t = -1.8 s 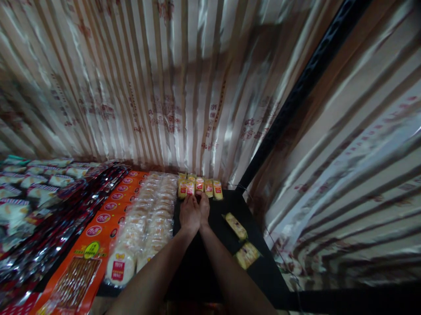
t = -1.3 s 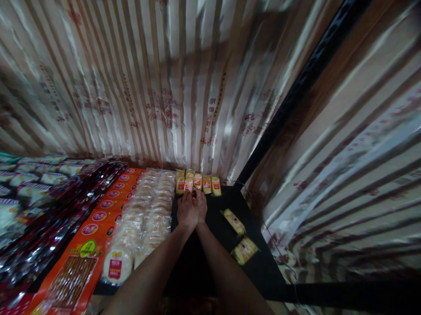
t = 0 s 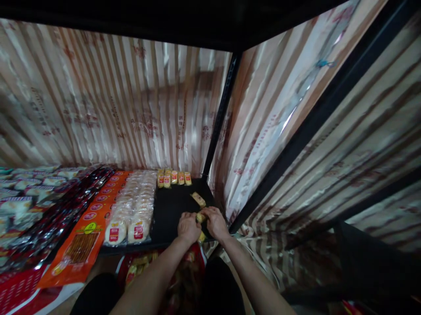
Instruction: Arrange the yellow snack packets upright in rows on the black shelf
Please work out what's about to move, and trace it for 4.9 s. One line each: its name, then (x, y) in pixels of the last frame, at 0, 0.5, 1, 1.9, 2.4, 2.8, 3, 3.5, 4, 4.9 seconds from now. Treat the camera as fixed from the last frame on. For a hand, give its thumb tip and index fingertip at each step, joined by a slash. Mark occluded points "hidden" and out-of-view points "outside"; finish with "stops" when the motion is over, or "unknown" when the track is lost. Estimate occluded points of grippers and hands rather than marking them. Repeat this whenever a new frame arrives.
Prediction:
yellow snack packet: (201, 217) (200, 215) (186, 200) (178, 182) (175, 180) stops
yellow snack packet: (198, 199) (198, 199) (198, 199) (198, 199) (198, 199) (198, 199) (198, 199) (198, 199) (198, 199) (187, 200)
left hand: (197, 224)/(197, 218) (198, 220)/(199, 212) (184, 200)/(185, 194) (175, 188)/(177, 185) (176, 187)/(177, 184) (174, 187)/(175, 185) (171, 189)/(171, 187) (171, 190)/(171, 185) (172, 190)/(172, 188) (180, 203)/(181, 198)
right hand: (210, 222)/(199, 213) (206, 219)/(200, 213) (188, 202)/(186, 198) (179, 186)/(181, 184) (178, 184)/(179, 184) (178, 184)/(178, 183) (178, 184)/(178, 184) (177, 185)/(177, 181) (181, 185)/(179, 180) (190, 198)/(187, 198)

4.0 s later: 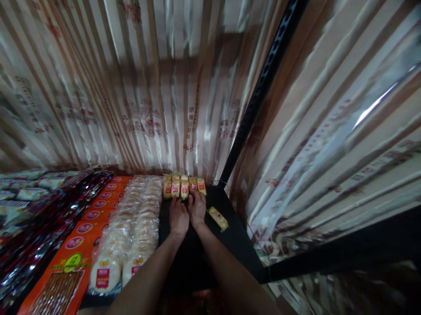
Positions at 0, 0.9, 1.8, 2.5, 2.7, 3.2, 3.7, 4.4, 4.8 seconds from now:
yellow snack packet: (218, 218) (203, 222) (198, 204) (194, 191) stops
yellow snack packet: (218, 269) (218, 269) (218, 269) (218, 269) (218, 269) (218, 269) (218, 269) (213, 262) (214, 243)
left hand: (181, 205)/(181, 201) (194, 230)/(195, 220) (194, 213)/(196, 204) (195, 213)/(198, 198) (194, 212)/(197, 198) (195, 211)/(196, 198) (194, 213)/(196, 199) (198, 243)/(203, 244) (204, 236)/(209, 237)
right hand: (192, 197)/(190, 190) (207, 220)/(203, 218) (200, 206)/(198, 205) (198, 194)/(199, 196) (197, 195)/(197, 195) (199, 196)/(196, 193) (207, 199)/(205, 192) (215, 279)/(215, 259) (214, 251)/(216, 237)

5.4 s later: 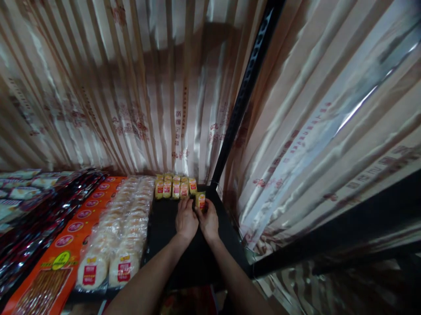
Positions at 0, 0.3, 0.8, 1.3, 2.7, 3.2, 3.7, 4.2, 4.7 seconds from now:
yellow snack packet: (200, 201) (197, 193) (193, 191) stops
left hand: (191, 212)/(194, 201) (188, 212)/(190, 199) (188, 212)/(189, 198) (193, 216)/(197, 205) (198, 223)/(206, 213) outside outside outside outside
right hand: (199, 206)/(204, 199) (196, 197)/(201, 191) (194, 195)/(197, 192) (199, 191)/(197, 190) unknown

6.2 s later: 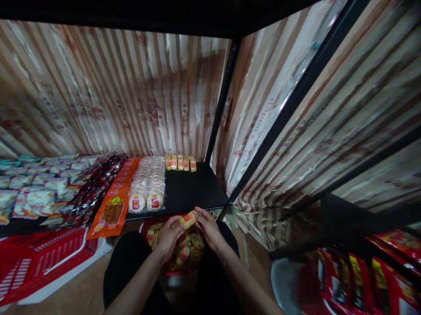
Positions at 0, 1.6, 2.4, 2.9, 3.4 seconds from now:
yellow snack packet: (188, 220) (170, 167) stops
left hand: (185, 224)/(182, 218) (175, 174)/(176, 172) (173, 172)/(172, 169) (172, 173)/(173, 170) (177, 175)/(177, 173)
right hand: (195, 215)/(196, 209) (173, 170)/(174, 165) unknown

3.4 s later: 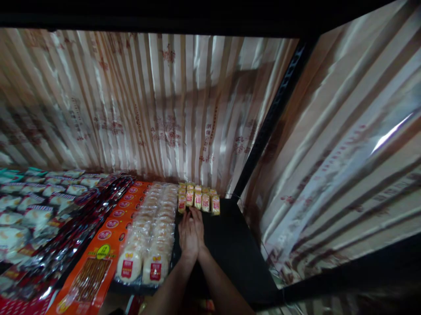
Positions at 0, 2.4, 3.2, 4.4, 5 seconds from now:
yellow snack packet: hidden outside (199, 238) (190, 205) (189, 204)
left hand: (190, 221)/(190, 216) outside (195, 247)/(195, 229) (189, 214)/(189, 210) (190, 216)/(192, 210)

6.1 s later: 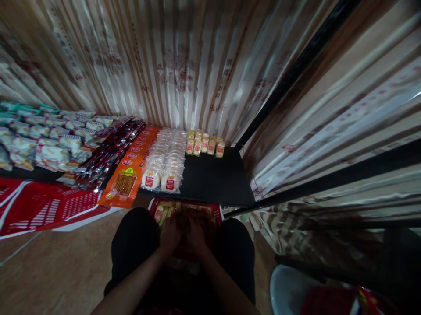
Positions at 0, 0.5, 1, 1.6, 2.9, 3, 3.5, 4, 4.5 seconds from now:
yellow snack packet: hidden hidden hidden (204, 208) (212, 156) (211, 156) (208, 151) stops
left hand: (178, 226)/(179, 218) (177, 227)/(178, 224) (182, 216)/(185, 215) (200, 205)/(197, 203) (206, 173)/(209, 162) (206, 171)/(209, 160) (202, 166)/(205, 156) stops
right hand: (190, 227)/(185, 217) (189, 228)/(184, 220) (194, 224)/(191, 215) (208, 214)/(208, 205) (213, 161)/(215, 156) (212, 159)/(214, 154) (210, 155)/(211, 152) (210, 156)/(209, 154) (209, 157)/(206, 152)

